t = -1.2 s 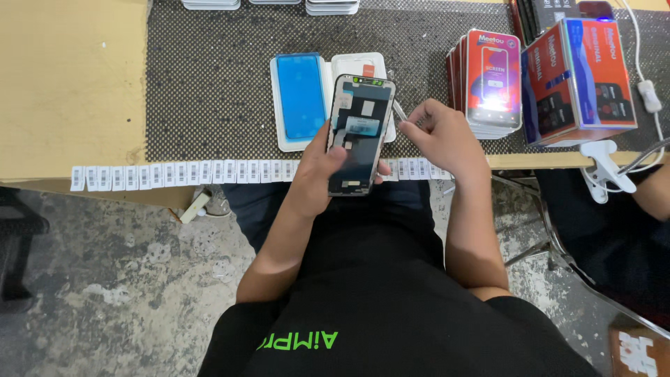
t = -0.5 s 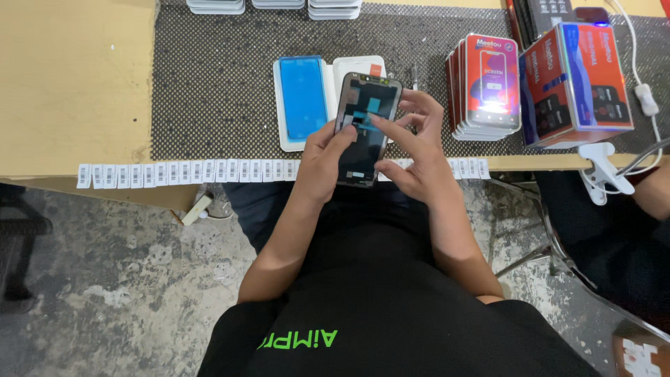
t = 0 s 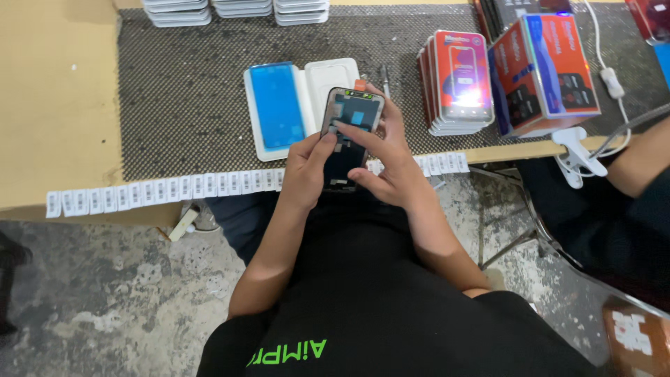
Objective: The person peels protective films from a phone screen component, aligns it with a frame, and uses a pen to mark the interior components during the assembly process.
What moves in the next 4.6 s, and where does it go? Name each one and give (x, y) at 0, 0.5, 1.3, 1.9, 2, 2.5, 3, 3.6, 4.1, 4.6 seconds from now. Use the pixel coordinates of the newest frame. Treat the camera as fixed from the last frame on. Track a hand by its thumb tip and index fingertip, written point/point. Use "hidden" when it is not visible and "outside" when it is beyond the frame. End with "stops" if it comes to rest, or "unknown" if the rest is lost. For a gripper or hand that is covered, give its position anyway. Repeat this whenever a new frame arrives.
black phone screen: (348, 139) (357, 141) (338, 136) (308, 104) (310, 104) (341, 94) (336, 99) (333, 103) stops
left hand: (332, 132)/(349, 124) (338, 135)/(356, 128) (325, 136)/(339, 116) (303, 116)/(308, 86) (317, 107)/(307, 72) (326, 116)/(327, 85) (323, 136)/(320, 116) (309, 137)/(325, 122) (311, 143)/(326, 122) (315, 140)/(328, 122)
right hand: (345, 177)/(337, 123) (353, 177)/(345, 125) (354, 178)/(341, 128) (323, 175)/(321, 136) (326, 163)/(322, 126) (362, 125)/(355, 99) (362, 115)/(358, 89) (359, 115)/(356, 95) (344, 130)/(353, 103) (339, 152)/(343, 116)

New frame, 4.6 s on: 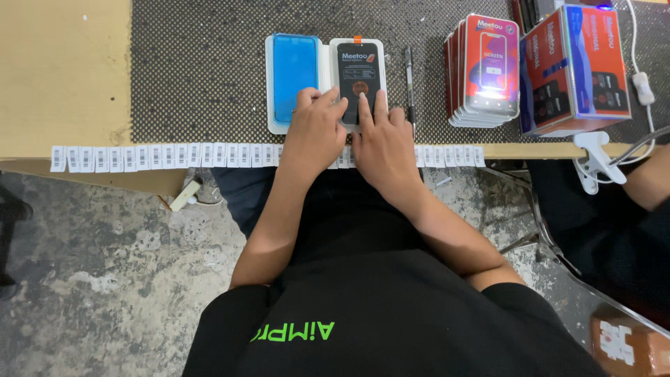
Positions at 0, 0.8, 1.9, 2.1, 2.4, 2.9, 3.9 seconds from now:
black phone screen: (359, 84) (357, 85) (352, 84) (350, 82) (351, 82) (343, 89) (343, 89)
white clamshell case with blue insert: (326, 84) (326, 84) (326, 84) (326, 84) (326, 84) (326, 84) (309, 85)
left hand: (332, 119)/(347, 101) (334, 121)/(345, 102) (337, 125)/(347, 125) (337, 126)/(347, 124) (337, 127)/(349, 116) (294, 124)/(280, 108) (268, 102)/(256, 67)
right hand: (355, 134)/(363, 97) (359, 131)/(357, 95) (375, 97)/(366, 81) (378, 81)/(361, 62) (371, 90)/(360, 65) (371, 157)/(369, 120) (354, 168)/(350, 130)

